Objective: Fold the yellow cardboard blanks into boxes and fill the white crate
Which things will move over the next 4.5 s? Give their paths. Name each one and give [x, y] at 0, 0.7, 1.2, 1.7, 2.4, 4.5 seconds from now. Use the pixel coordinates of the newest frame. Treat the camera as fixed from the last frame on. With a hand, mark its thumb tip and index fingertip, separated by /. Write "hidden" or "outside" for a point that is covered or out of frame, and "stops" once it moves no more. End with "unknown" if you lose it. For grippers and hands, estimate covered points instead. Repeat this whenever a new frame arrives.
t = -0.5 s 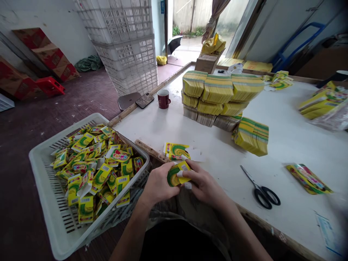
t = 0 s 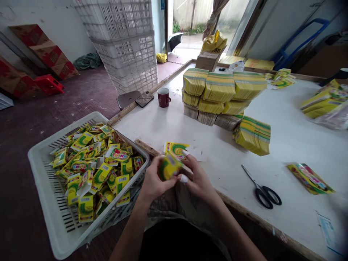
yellow cardboard box blank: [170, 167] [106, 193] stops
yellow cardboard box blank: [177, 149] [177, 150] [164, 162] [171, 163] [188, 178] hidden
yellow cardboard box blank: hidden hidden [179, 149] [179, 149] [179, 149] [165, 165]
left hand: [171, 173]/[165, 158] [161, 161]/[159, 156] [159, 162]/[169, 154] [162, 158]/[164, 155] [188, 188]/[184, 167] [163, 168]/[167, 158]
right hand: [181, 170]/[183, 153] [191, 159]/[184, 152] [177, 175]/[180, 158] [186, 167]/[183, 167] [184, 169]/[181, 156] [172, 179]/[175, 167]

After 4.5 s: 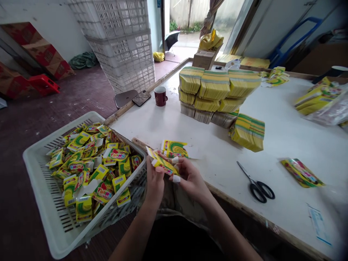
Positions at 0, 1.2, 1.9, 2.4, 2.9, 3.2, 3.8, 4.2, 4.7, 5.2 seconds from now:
yellow cardboard box blank: [162, 162] [181, 171] [173, 166] [123, 153] hidden hidden hidden hidden hidden hidden
yellow cardboard box blank: [175, 148] [175, 148] [175, 148] [177, 147] [175, 147] [157, 164] [170, 168] [186, 172] [179, 171] [181, 175]
left hand: [160, 165]/[164, 155] [178, 181]/[176, 159] [172, 177]/[168, 159] [124, 154]/[130, 152] [160, 160]/[160, 148] [147, 159]/[161, 158] [184, 179]/[164, 147] [186, 183]/[181, 162] [184, 183]/[182, 160] [181, 186]/[180, 160]
right hand: [169, 177]/[172, 164] [182, 171]/[179, 153] [177, 174]/[177, 161] [185, 156]/[186, 142] [183, 159]/[187, 147] [162, 184]/[166, 164] [187, 172]/[177, 172] [189, 162]/[184, 149] [181, 178]/[176, 159] [188, 182]/[178, 181]

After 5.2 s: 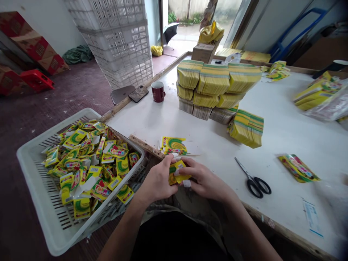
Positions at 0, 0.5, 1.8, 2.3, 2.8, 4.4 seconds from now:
yellow cardboard box blank: [177, 173] [159, 162] [115, 192] [117, 211] [129, 155] hidden
yellow cardboard box blank: [173, 144] [173, 144] [173, 144] [173, 144] [173, 144] [161, 160]
folded yellow box: [125, 194] hidden hidden [124, 230] hidden hidden
left hand: [178, 183]/[176, 157] [158, 172]/[161, 148] [119, 192]/[116, 187] [115, 225]/[111, 223] [126, 158]/[126, 152] [151, 159]/[157, 153]
right hand: [184, 180]/[175, 178] [158, 170]/[159, 147] [119, 189]/[117, 188] [118, 208]/[122, 208] [141, 179]/[142, 175] [166, 173]/[168, 166]

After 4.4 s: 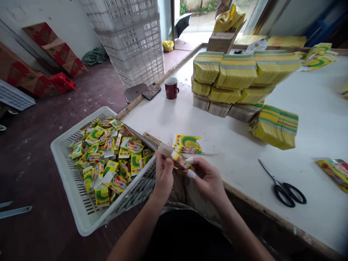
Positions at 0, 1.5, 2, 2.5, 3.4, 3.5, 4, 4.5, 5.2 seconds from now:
yellow cardboard box blank: [177, 159] [179, 168] [173, 170] hidden hidden hidden hidden hidden hidden
left hand: [168, 157]/[173, 151] [180, 177]/[178, 161] [174, 180]/[172, 159] [133, 183]/[134, 180] [129, 180]/[130, 180] [129, 181]/[130, 179] [129, 185]/[128, 182] [132, 179]/[131, 181] [185, 180]/[188, 170]
right hand: [183, 171]/[185, 165] [186, 174]/[177, 160] [174, 182]/[176, 156] [200, 156]/[195, 150] [200, 157]/[191, 149] [198, 157]/[190, 150] [197, 156]/[190, 152] [199, 156]/[192, 149] [202, 153]/[196, 145]

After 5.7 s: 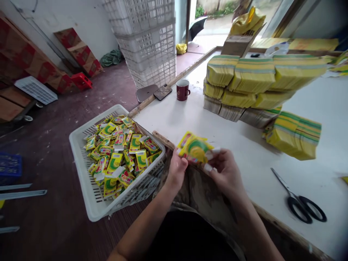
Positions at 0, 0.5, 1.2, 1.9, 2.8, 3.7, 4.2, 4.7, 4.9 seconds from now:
yellow cardboard box blank: [195, 149] [195, 159] [211, 175] [199, 165] [198, 169] [131, 169] stops
yellow cardboard box blank: hidden [195, 143] [195, 143] [195, 143] [195, 143] [193, 144] [196, 140] [180, 156] [180, 162]
left hand: [187, 158]/[194, 158] [188, 155]/[190, 151] [211, 190]/[206, 160] [200, 177]/[197, 155] [195, 177]/[195, 158] [170, 150]/[169, 147] [185, 157]/[184, 149] unknown
right hand: [203, 164]/[210, 155] [196, 173]/[199, 164] [213, 171]/[216, 152] [201, 174]/[194, 160] [195, 175]/[200, 156] [209, 153]/[202, 145] [205, 157]/[208, 146] [185, 177]/[191, 163] [184, 178]/[187, 171]

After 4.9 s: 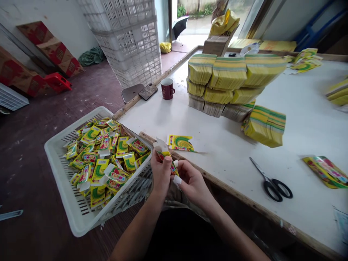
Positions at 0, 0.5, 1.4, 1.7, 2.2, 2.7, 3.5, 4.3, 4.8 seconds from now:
yellow cardboard box blank: [167, 161] [173, 161] [180, 169] [179, 166] [182, 164] [180, 162] [180, 166] [147, 159] [96, 195]
left hand: [169, 157]/[170, 152] [173, 167]/[166, 140] [188, 175]/[181, 155] [183, 176]/[178, 154] [183, 173]/[180, 154] [183, 172]/[180, 153] [182, 176]/[178, 154] [153, 169]/[146, 153] [105, 193]/[98, 187]
right hand: [171, 177]/[174, 170] [195, 165]/[184, 167] [184, 172]/[175, 157] [182, 175]/[171, 166] [182, 171]/[181, 163] [183, 169]/[179, 164] [181, 171]/[181, 153] [188, 150]/[184, 143] [187, 150]/[185, 140]

